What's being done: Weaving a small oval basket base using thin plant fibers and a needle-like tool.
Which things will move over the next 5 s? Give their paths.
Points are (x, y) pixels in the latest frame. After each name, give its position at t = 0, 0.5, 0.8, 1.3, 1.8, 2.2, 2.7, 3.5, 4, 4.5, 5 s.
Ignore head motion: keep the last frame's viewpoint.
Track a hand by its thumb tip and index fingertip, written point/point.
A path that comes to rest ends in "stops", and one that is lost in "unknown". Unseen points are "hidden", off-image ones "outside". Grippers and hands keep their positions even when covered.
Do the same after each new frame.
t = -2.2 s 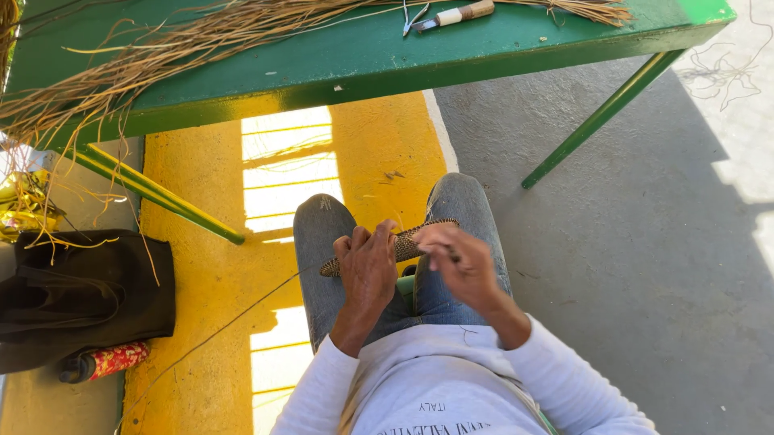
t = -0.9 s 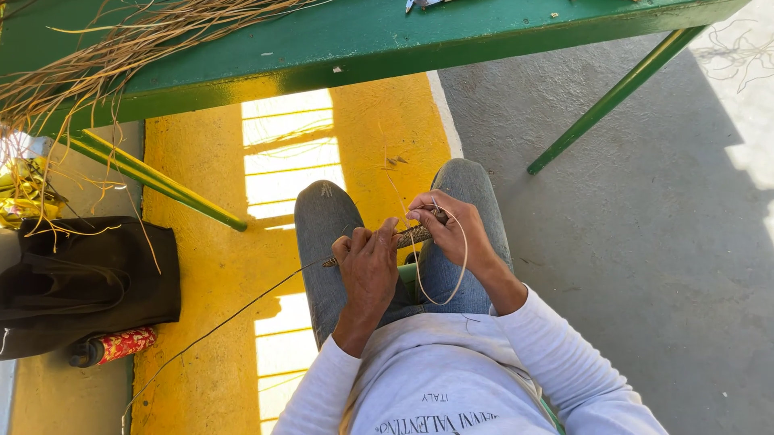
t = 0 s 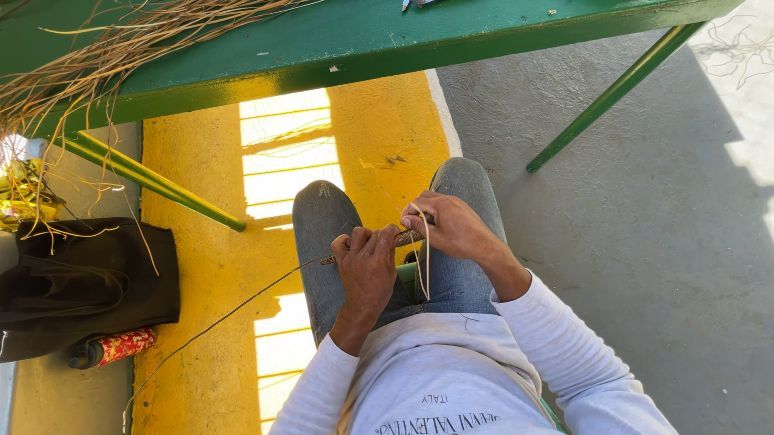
oval woven basket base: (393, 239) (394, 236) (395, 229) (396, 231) (395, 232) (396, 232) (394, 230) (393, 226) (391, 222) (390, 221) (394, 230)
pale weaving fiber strand: (427, 272) (432, 267) (425, 222) (511, 194) (526, 228) (536, 177) (395, 194) (394, 190) (392, 187) (401, 218) (410, 314)
dark-handled awl: (427, 217) (428, 218) (454, 233) (525, 274) (577, 310) (489, 265) (432, 235) (421, 222) (434, 241) (451, 245) (496, 224)
left hand: (398, 239)/(396, 229) (398, 232)/(394, 226) (397, 222)/(392, 219) (400, 225)/(393, 220) (400, 228)/(395, 221) (399, 230)/(396, 217) (395, 229)/(393, 215) (389, 213)/(396, 198) (391, 208)/(385, 203) (391, 207)/(385, 206) (398, 221)/(392, 216)
right hand: (405, 220)/(410, 217) (405, 218)/(407, 211) (417, 234)/(411, 223) (491, 265)/(489, 256) (534, 303)/(536, 292) (518, 237)/(498, 221) (416, 222)/(413, 213) (402, 216)/(406, 205) (406, 232)/(408, 221) (431, 242)/(430, 230) (479, 222)/(469, 207)

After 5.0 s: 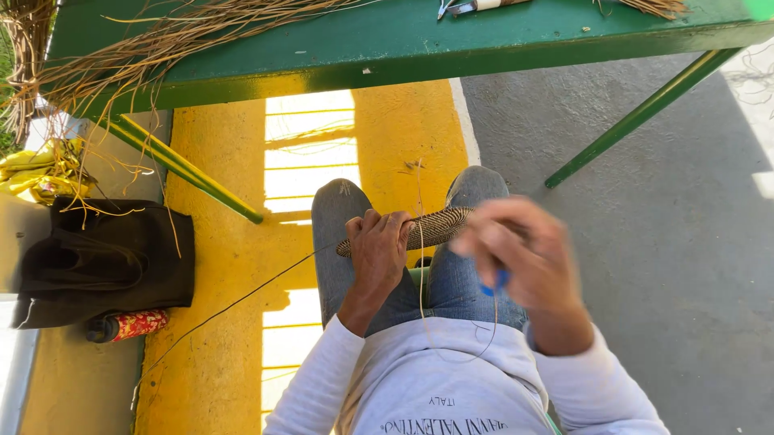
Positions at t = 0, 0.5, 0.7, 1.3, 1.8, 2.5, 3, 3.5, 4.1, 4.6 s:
pale weaving fiber strand: (423, 314) (465, 266) (440, 270) (440, 262) (411, 248) (404, 253) (395, 250) (426, 316) (420, 310) (471, 302)
dark-handled awl: (514, 230) (440, 210) (438, 210) (433, 214) (429, 215) (431, 214) (432, 216) (486, 213) (436, 245) (441, 240)
left hand: (413, 223)/(407, 218) (402, 235)/(404, 225) (405, 237)/(402, 229) (406, 237)/(402, 228) (408, 238)/(403, 230) (408, 239)/(403, 232) (408, 237)/(405, 231) (400, 223)/(391, 220) (414, 223)/(405, 216) (420, 230)/(410, 223)
right hand: (496, 227)/(487, 211) (419, 206)/(417, 205) (419, 207)/(421, 206) (414, 215)/(420, 212) (416, 220)/(420, 220) (416, 222)/(414, 221) (414, 225)/(415, 222) (448, 205)/(460, 180) (433, 250)/(426, 226) (431, 245)/(430, 226)

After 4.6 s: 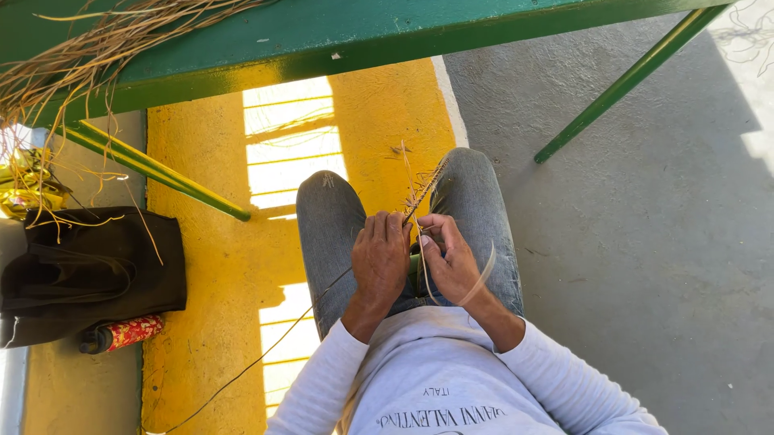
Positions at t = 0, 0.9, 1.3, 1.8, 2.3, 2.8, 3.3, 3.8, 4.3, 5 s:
oval woven basket base: (404, 219) (403, 223) (402, 220) (399, 216) (399, 218) (399, 221) (400, 220) (399, 223) (392, 238) (399, 233)
pale weaving fiber strand: (466, 297) (497, 276) (476, 276) (453, 259) (444, 241) (457, 239) (463, 237) (491, 234) (465, 272) (465, 280)
dark-handled awl: (433, 236) (427, 246) (426, 241) (422, 243) (421, 247) (421, 246) (422, 248) (431, 255) (433, 197) (404, 185)
left hand: (411, 226)/(399, 219) (408, 229)/(399, 220) (407, 224)/(395, 221) (401, 224)/(390, 223) (400, 227)/(389, 225) (401, 227)/(390, 226) (399, 227)/(389, 225) (399, 229)/(386, 225) (386, 242)/(383, 234) (395, 238)/(405, 218)
right hand: (422, 241)/(421, 221) (423, 242)/(416, 223) (418, 247)/(414, 222) (416, 248)/(409, 222) (414, 248)/(406, 221) (411, 249)/(406, 223) (412, 253)/(406, 226) (424, 252)/(424, 217) (416, 204)/(422, 198) (389, 199)/(391, 196)

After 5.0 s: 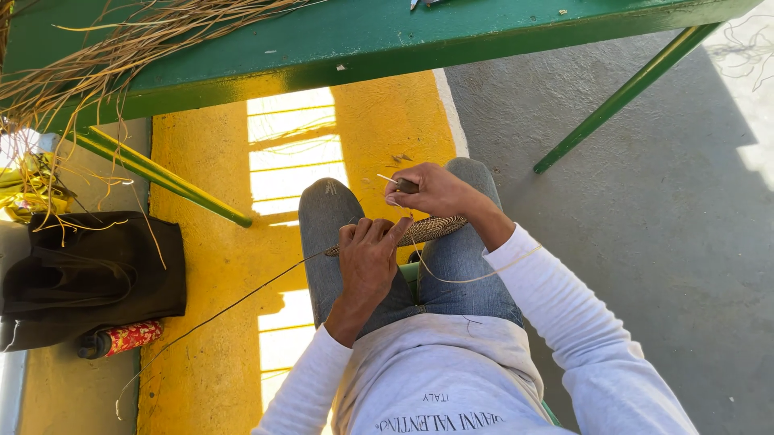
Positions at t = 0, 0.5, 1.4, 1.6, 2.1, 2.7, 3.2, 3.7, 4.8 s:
pale weaving fiber strand: (466, 280) (455, 302) (594, 206) (611, 255) (551, 199) (495, 232) (500, 255) (497, 248) (496, 151)
dark-handled awl: (406, 186) (433, 253) hidden hidden (478, 168) (425, 199) (425, 193) (424, 191) (437, 250)
left hand: (397, 239)/(407, 218) (400, 214)/(396, 210) (400, 214)/(402, 188) (402, 215)/(404, 192) (398, 216)/(387, 191) (395, 218)/(393, 211) (397, 228)/(396, 220) (398, 228)/(397, 221) (400, 218)/(401, 207)
right hand: (392, 200)/(394, 197) (410, 243)/(406, 227) (753, 192)/(725, 180) (733, 177)/(701, 157) (457, 159)/(447, 159) (401, 200)/(400, 195) (402, 201)/(408, 202) (400, 203)/(407, 204) (418, 235)/(412, 223)

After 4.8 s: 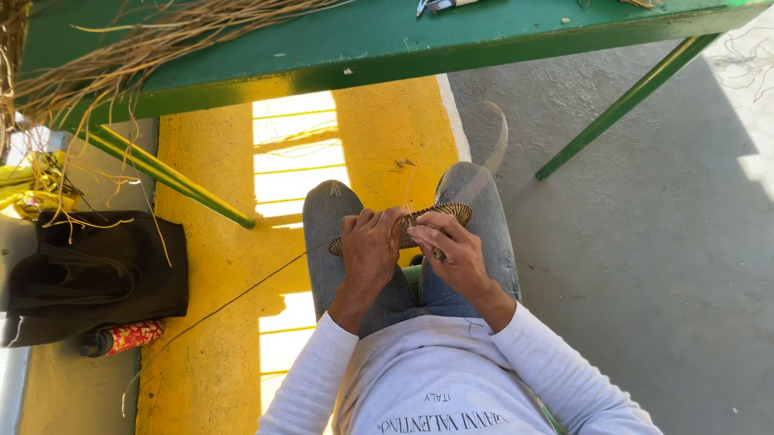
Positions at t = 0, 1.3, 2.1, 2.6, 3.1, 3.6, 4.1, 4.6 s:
pale weaving fiber strand: (496, 155) (410, 49) (504, 47) (394, 48) (374, 42) (411, 161) (445, 270) (473, 250)
dark-handled awl: (438, 253) (461, 218) (437, 218) (418, 191) (420, 230) (415, 214) (410, 198) (416, 202)
left hand: (402, 220)/(402, 210) (405, 229)/(409, 214) (401, 234)/(403, 219) (399, 231)/(405, 211) (394, 220)/(402, 202) (396, 221)/(402, 203) (399, 236)/(406, 218) (398, 238)/(392, 227)
right hand: (419, 238)/(413, 225) (445, 213)/(442, 202) (416, 219)/(419, 212) (407, 203)/(408, 198) (408, 226)/(406, 212) (554, 229)/(517, 214) (388, 206)/(387, 200) (397, 214)/(402, 207)

